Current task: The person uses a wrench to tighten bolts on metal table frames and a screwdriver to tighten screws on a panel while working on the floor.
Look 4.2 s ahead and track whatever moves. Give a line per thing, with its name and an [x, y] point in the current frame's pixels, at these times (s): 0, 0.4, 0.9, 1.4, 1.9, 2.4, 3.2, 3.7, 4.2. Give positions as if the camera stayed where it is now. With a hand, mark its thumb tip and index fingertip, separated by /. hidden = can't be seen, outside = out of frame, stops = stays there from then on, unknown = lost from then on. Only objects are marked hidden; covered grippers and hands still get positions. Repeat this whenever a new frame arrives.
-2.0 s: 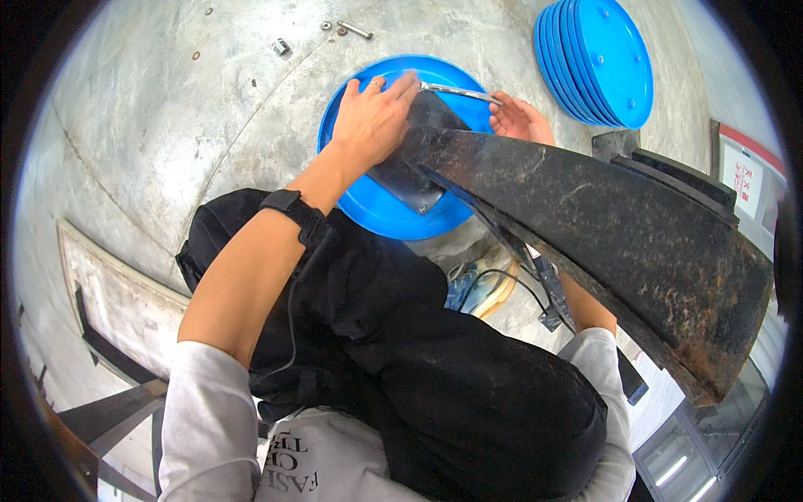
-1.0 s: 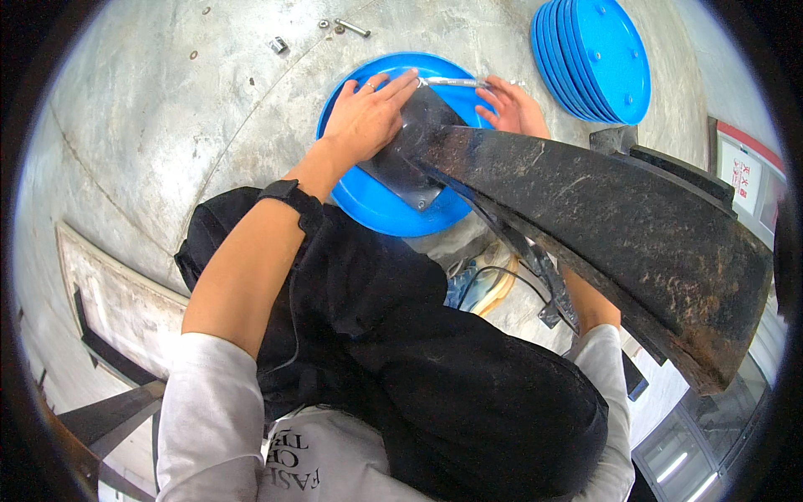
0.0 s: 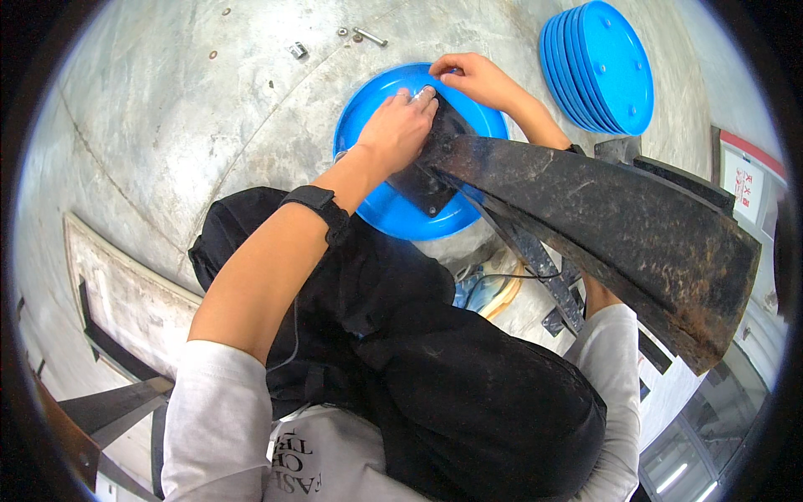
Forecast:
silver combination wrench: [378, 122] [379, 124] [397, 111] [399, 92] [460, 101] [465, 112] [481, 101] [364, 74] [365, 91]
left hand: [412, 131]/[433, 100] [403, 126]/[435, 103] [394, 111]/[406, 90] [400, 77]/[397, 59] [394, 89]/[402, 66] [413, 127]/[425, 93] [423, 123]/[429, 93] [423, 124]/[423, 94] [431, 131]/[420, 113]
right hand: [441, 80]/[431, 72] [438, 93]/[428, 82] [436, 92]/[429, 82] [439, 88]/[427, 88] [483, 107]/[492, 135] [486, 124]/[493, 148] [519, 111]/[513, 118] [390, 86]/[377, 74] [396, 88]/[400, 97]

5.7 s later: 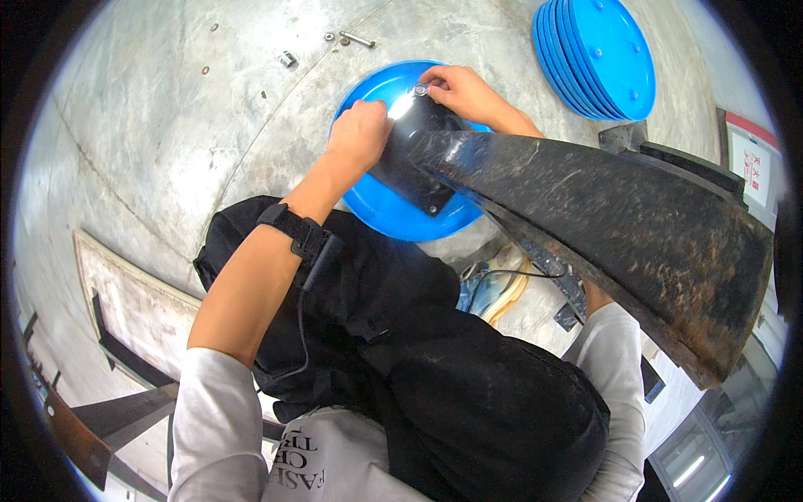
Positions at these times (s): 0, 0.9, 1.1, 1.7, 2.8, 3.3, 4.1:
silver combination wrench: [389, 115] [409, 105] [423, 85] [488, 63] [460, 118] stops
left hand: [390, 122]/[379, 124] [417, 115]/[407, 106] [459, 116]/[435, 100] [442, 84]/[478, 65] [404, 125]/[421, 88] [402, 128]/[417, 92] [403, 122]/[423, 88]
right hand: [432, 91]/[426, 82] [456, 96]/[455, 91] [439, 43]/[423, 44] [508, 13]/[500, 29] [497, 136]/[489, 139] stops

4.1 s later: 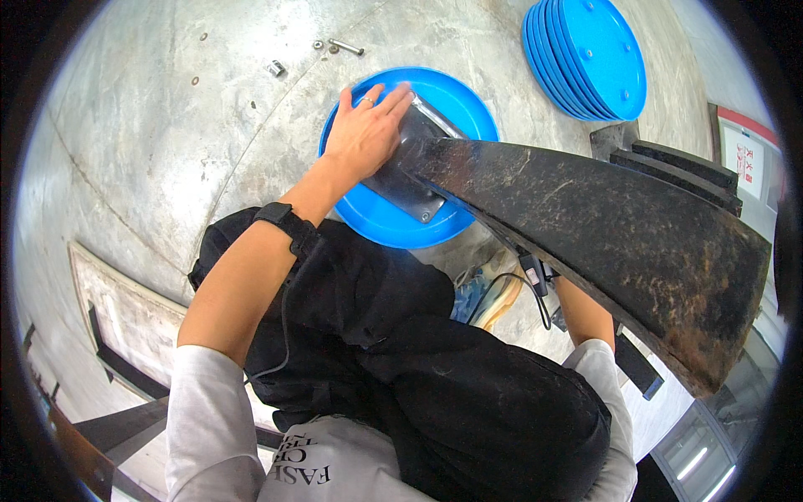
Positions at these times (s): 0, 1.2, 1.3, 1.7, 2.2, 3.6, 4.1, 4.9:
silver combination wrench: [445, 127] hidden hidden hidden [386, 120] hidden hidden [561, 223]
left hand: [391, 128]/[411, 94] [403, 133]/[412, 119] [396, 129]/[411, 106] [388, 128]/[413, 103] [381, 128]/[387, 105] [406, 98]/[406, 91] [420, 86]/[402, 90] [164, 244]/[166, 247]
right hand: [486, 145]/[478, 145] [409, 103]/[396, 98] [426, 91]/[415, 87] [451, 94]/[444, 92] unknown

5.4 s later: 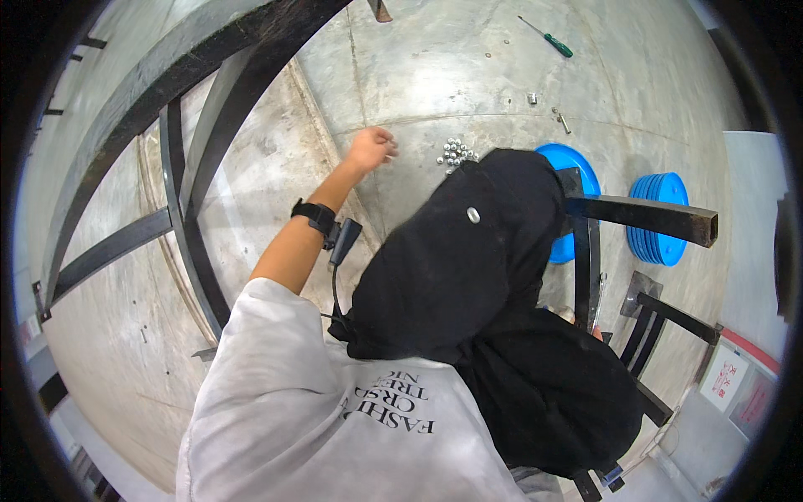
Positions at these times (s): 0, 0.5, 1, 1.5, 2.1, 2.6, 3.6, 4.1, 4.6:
silver combination wrench: [598, 301] [597, 314] [593, 335] [595, 319] [578, 294] [578, 277] [569, 266] [579, 276] [529, 228]
left hand: [387, 146]/[389, 139] [431, 165]/[435, 158] [451, 191]/[455, 181] [435, 187]/[437, 175] [477, 178]/[496, 176] [588, 404]/[605, 428] [606, 411]/[620, 420] [611, 227]/[624, 220] [545, 213]/[545, 232]
right hand: [598, 331]/[591, 339] [597, 341]/[589, 351] [597, 347]/[589, 360] [596, 344]/[588, 352] [570, 323]/[562, 321] [573, 311]/[568, 308] [565, 298]/[559, 296] [564, 300]/[555, 295] [542, 262]/[531, 262]

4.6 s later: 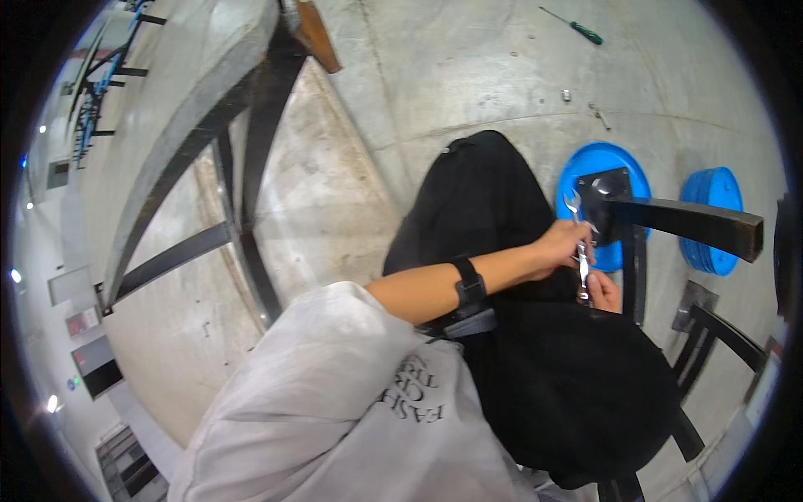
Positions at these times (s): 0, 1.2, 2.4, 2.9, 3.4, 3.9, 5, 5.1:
silver combination wrench: [581, 245] hidden hidden [631, 153] [621, 154] [621, 154] hidden hidden
round blue plastic seat: [604, 205] [605, 206] [731, 235] [736, 242] stops
black metal seat support frame: [634, 282] [674, 344] [698, 332] [668, 302] [666, 321] [669, 309] [661, 309] [661, 309]
green-handled screwdriver: [573, 25] [573, 25] [573, 25] [573, 25] [573, 25] [573, 25] [543, 104] [532, 108]
left hand: [596, 229]/[596, 249] [683, 246]/[696, 215] [700, 239]/[705, 213] [619, 157]/[615, 150] [576, 157]/[580, 160] [609, 68]/[612, 64] [540, 110]/[535, 108] [536, 114]/[534, 113]
right hand: [597, 280]/[586, 279] [647, 245]/[644, 243] [718, 272]/[706, 280] [672, 267]/[674, 259] [645, 287]/[646, 278] [656, 277]/[652, 274] [687, 470]/[674, 476] [702, 448]/[688, 455]

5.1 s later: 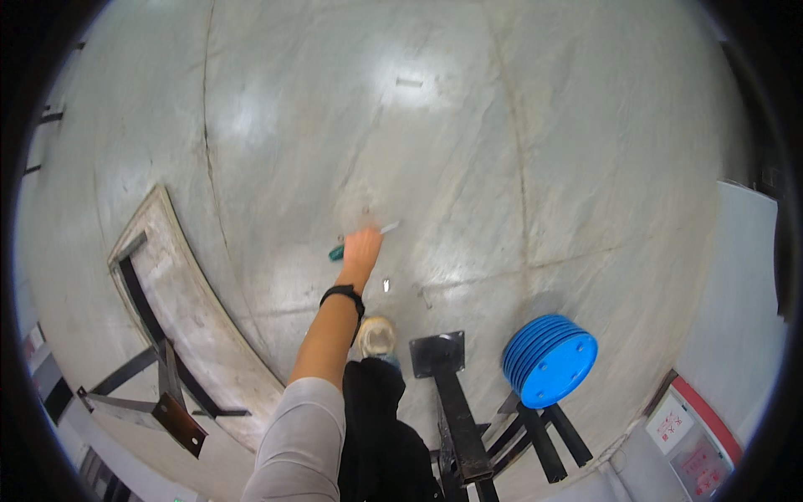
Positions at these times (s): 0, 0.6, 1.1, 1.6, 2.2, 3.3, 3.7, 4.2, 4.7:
green-handled screwdriver: [364, 241] [194, 497] hidden hidden hidden hidden hidden hidden hidden
left hand: [375, 236]/[375, 233] [237, 419]/[234, 390] unknown
right hand: outside [589, 484]/[573, 475] [758, 215]/[738, 198] unknown

